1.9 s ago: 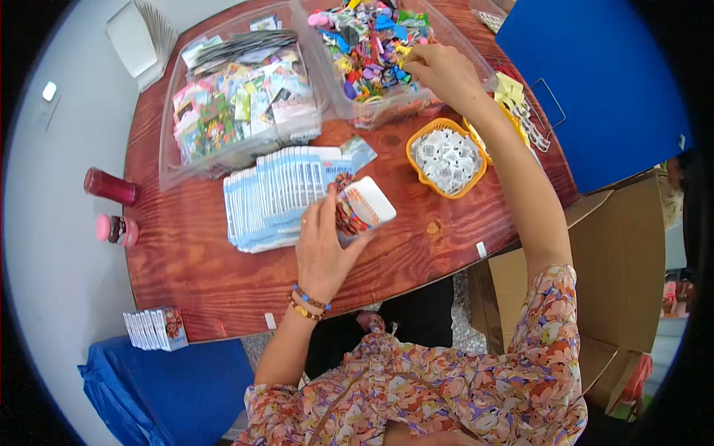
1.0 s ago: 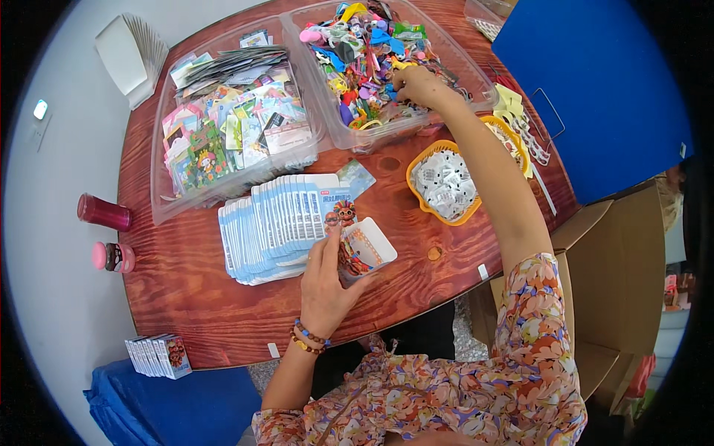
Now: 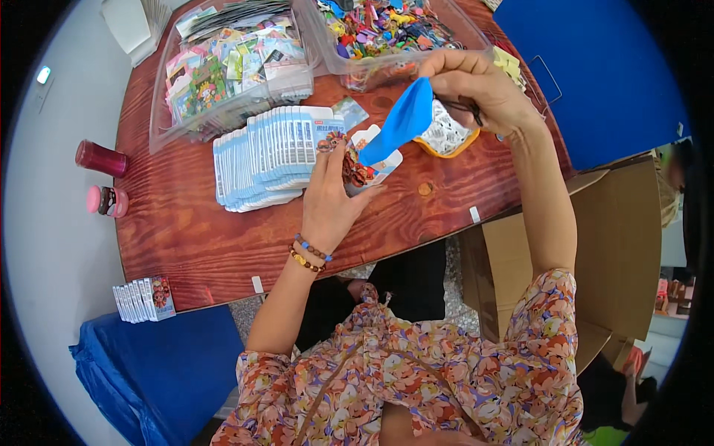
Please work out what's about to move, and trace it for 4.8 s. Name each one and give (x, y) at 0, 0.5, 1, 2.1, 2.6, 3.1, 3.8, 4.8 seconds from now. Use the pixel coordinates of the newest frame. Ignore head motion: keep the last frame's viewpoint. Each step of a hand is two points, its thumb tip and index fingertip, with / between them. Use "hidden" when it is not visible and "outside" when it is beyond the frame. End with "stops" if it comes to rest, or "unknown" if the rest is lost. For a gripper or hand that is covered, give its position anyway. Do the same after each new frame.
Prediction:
small blue cartoon carton: (369, 163) (389, 189) (387, 194) (387, 187) (389, 186) (391, 195) (397, 191) (399, 185)
blue balloon: (404, 120) (394, 189) (395, 191) hidden hidden hidden hidden hidden
left hand: (378, 188)/(342, 142) (395, 212)/(369, 161) (394, 217)/(366, 169) (394, 211)/(370, 164) (394, 209)/(364, 163) (400, 219)/(370, 173) (407, 217)/(375, 169) (409, 213)/(377, 165)
right hand: (430, 80)/(423, 86) (408, 176)/(403, 166) (399, 171)/(396, 161) (392, 203)/(384, 180) (417, 170)/(408, 164) (442, 125)/(446, 124) (454, 111)/(452, 112) (453, 123)/(452, 116)

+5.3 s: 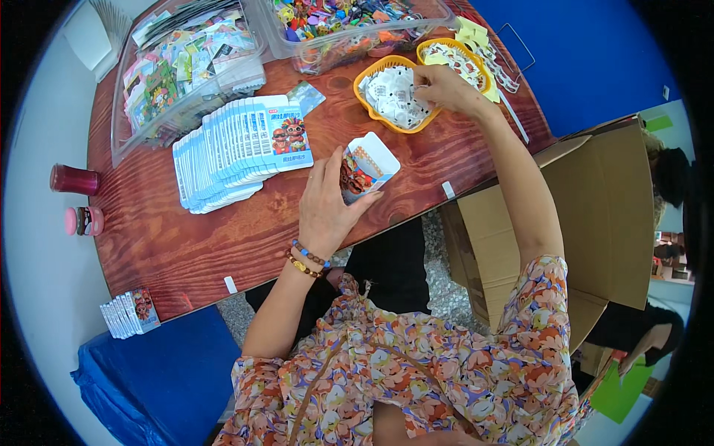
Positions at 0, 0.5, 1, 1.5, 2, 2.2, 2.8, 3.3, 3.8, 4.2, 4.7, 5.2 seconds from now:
small blue cartoon carton: (366, 168) (366, 167) (364, 168) (362, 156) (369, 158) (371, 154) (366, 158) (354, 167) (346, 158) (355, 178) (361, 188) (358, 196)
small white packet: hidden hidden hidden (413, 102) (364, 139) hidden hidden hidden hidden hidden hidden hidden
small yellow-backed sticker: hidden hidden hidden hidden hidden hidden (467, 81) (364, 148) hidden hidden hidden hidden
left hand: (377, 195)/(339, 149) (377, 195)/(339, 149) (377, 197)/(341, 149) (374, 184)/(338, 138) (375, 179)/(343, 135) (374, 180)/(340, 134) (371, 183)/(336, 139) (369, 187)/(332, 141) (368, 180)/(319, 143) (345, 190)/(328, 169) (340, 200)/(347, 182) (339, 199)/(329, 179)
right hand: (415, 98)/(415, 95) (406, 97)/(408, 91) (413, 85)/(415, 90) (408, 99)/(407, 106) (382, 136)/(372, 129) (442, 76)/(447, 80) (473, 83)/(473, 86) (377, 158)/(386, 156) (373, 178)/(376, 151) (375, 184)/(379, 157) (377, 192)/(374, 172) (376, 192)/(371, 180)

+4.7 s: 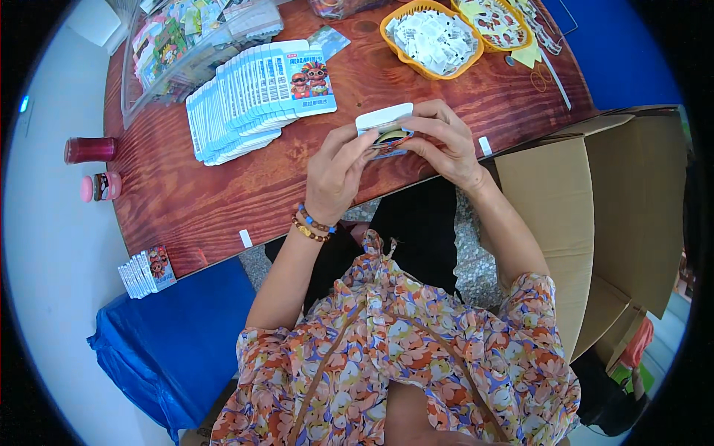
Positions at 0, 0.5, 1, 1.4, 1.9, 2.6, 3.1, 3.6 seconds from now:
small blue cartoon carton: (386, 134) (384, 142) (384, 141) (380, 137) (384, 135) (264, 208) (168, 255) (165, 263)
left hand: (364, 149)/(371, 129) (363, 148)/(352, 126) (371, 149)/(348, 121) (370, 136)/(366, 103) (358, 133)/(374, 107) (251, 205)/(239, 185) (160, 252)/(145, 238) (240, 190)/(227, 170)
right hand: (406, 143)/(402, 119) (403, 141)/(398, 127) (406, 131)/(390, 114) (407, 135)/(385, 113) (409, 131)/(390, 110) (313, 174)/(299, 167) (296, 162)/(282, 147) (333, 114)/(320, 97)

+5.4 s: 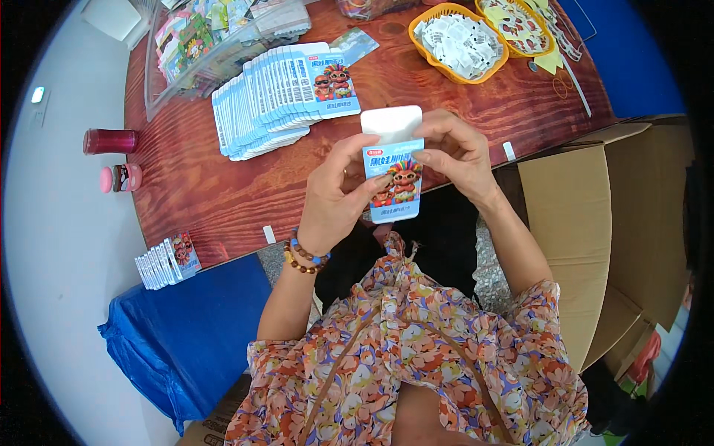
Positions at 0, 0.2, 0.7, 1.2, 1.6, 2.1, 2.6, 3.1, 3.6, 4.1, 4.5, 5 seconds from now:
small blue cartoon carton: (394, 178) (398, 187) (403, 194) (404, 193) (407, 188) (420, 111) (315, 129) (289, 129) (313, 101) (338, 83) (378, 118) (370, 112)
pink and white card: hidden hidden hidden hidden hidden (281, 18) (281, 18) (271, 5) (307, 49) (331, 77) (376, 114) (368, 108)
left hand: (385, 178)/(374, 135) (391, 187)/(382, 150) (395, 192)/(377, 152) (399, 189)/(378, 138) (402, 184)/(393, 143) (381, 153)/(337, 100) (350, 149)/(289, 115) (324, 149)/(269, 120) (345, 114)/(284, 82) (364, 108)/(298, 65) (394, 149)/(350, 87) (388, 144)/(343, 82)
right hand: (419, 157)/(414, 137) (422, 165)/(414, 147) (416, 151)/(405, 149) (422, 161)/(404, 147) (431, 162)/(417, 136) (432, 109)/(419, 101) (286, 15)/(289, 7) outside (344, 27)/(340, 20) outside outside outside

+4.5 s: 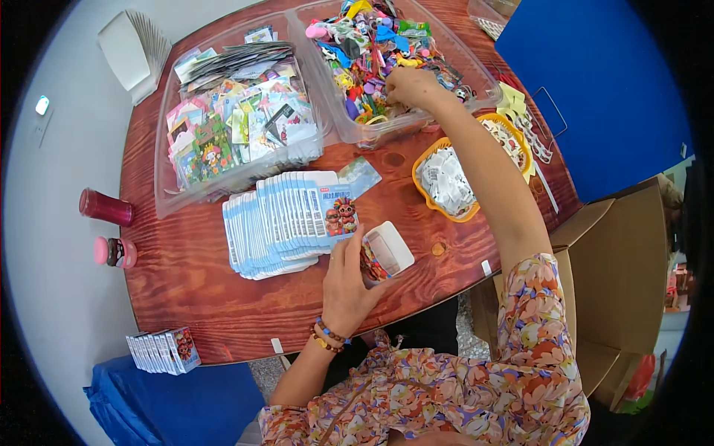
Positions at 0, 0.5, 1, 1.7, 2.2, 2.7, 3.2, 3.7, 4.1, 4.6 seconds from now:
small blue cartoon carton: (383, 254) (376, 249) (363, 221) (387, 242) (409, 260) (406, 255) (412, 238) (403, 245) (400, 248) (405, 244)
pink and white card: (380, 250) (374, 244) (361, 220) (389, 234) (410, 255) (407, 250) hidden hidden hidden hidden
small yellow toy: (345, 81) (343, 80) (381, 170) hidden hidden hidden hidden hidden hidden hidden
small white packet: hidden hidden hidden hidden hidden (464, 173) (417, 232) hidden hidden hidden
left hand: (393, 277)/(360, 225) (388, 273)/(354, 220) (375, 250)/(335, 201) (401, 265)/(360, 218) (420, 284)/(391, 240) (417, 280)/(387, 233) (414, 262)/(389, 216) (415, 267)/(383, 221) stops
right hand: (390, 97)/(392, 93) (349, 72)/(355, 72) (381, 155)/(391, 161) (414, 223)/(410, 207) (450, 188)/(453, 175) (460, 166)/(460, 171) (431, 232)/(430, 230) (492, 146)/(500, 146) (492, 148)/(500, 149) (496, 148)/(496, 151)

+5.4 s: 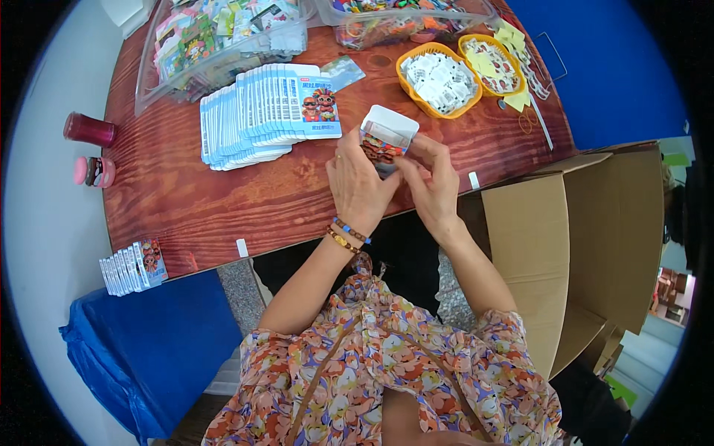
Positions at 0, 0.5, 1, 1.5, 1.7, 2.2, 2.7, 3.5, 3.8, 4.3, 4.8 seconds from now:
small blue cartoon carton: (385, 142) (385, 159) (383, 163) (384, 167) (385, 168) (383, 165) (382, 163) (384, 165) (383, 164) (380, 166) (283, 216)
left hand: (401, 168)/(356, 127) (367, 171)/(355, 145) (365, 174)/(372, 154) (362, 172)/(371, 155) (362, 170)/(368, 152) (368, 169)/(352, 141) (368, 165)/(361, 133) (370, 169)/(371, 132) (365, 162)/(376, 136) (360, 164)/(377, 147) (277, 225)/(251, 190)
right hand: (401, 163)/(414, 139) (406, 165)/(409, 143) (406, 168)/(401, 154) (407, 168)/(404, 150) (407, 157)/(398, 146) (402, 153)/(389, 139) (409, 161)/(387, 141) (411, 157)/(391, 140) (407, 161)/(391, 138) (409, 162)/(396, 145) (309, 191)/(297, 185)

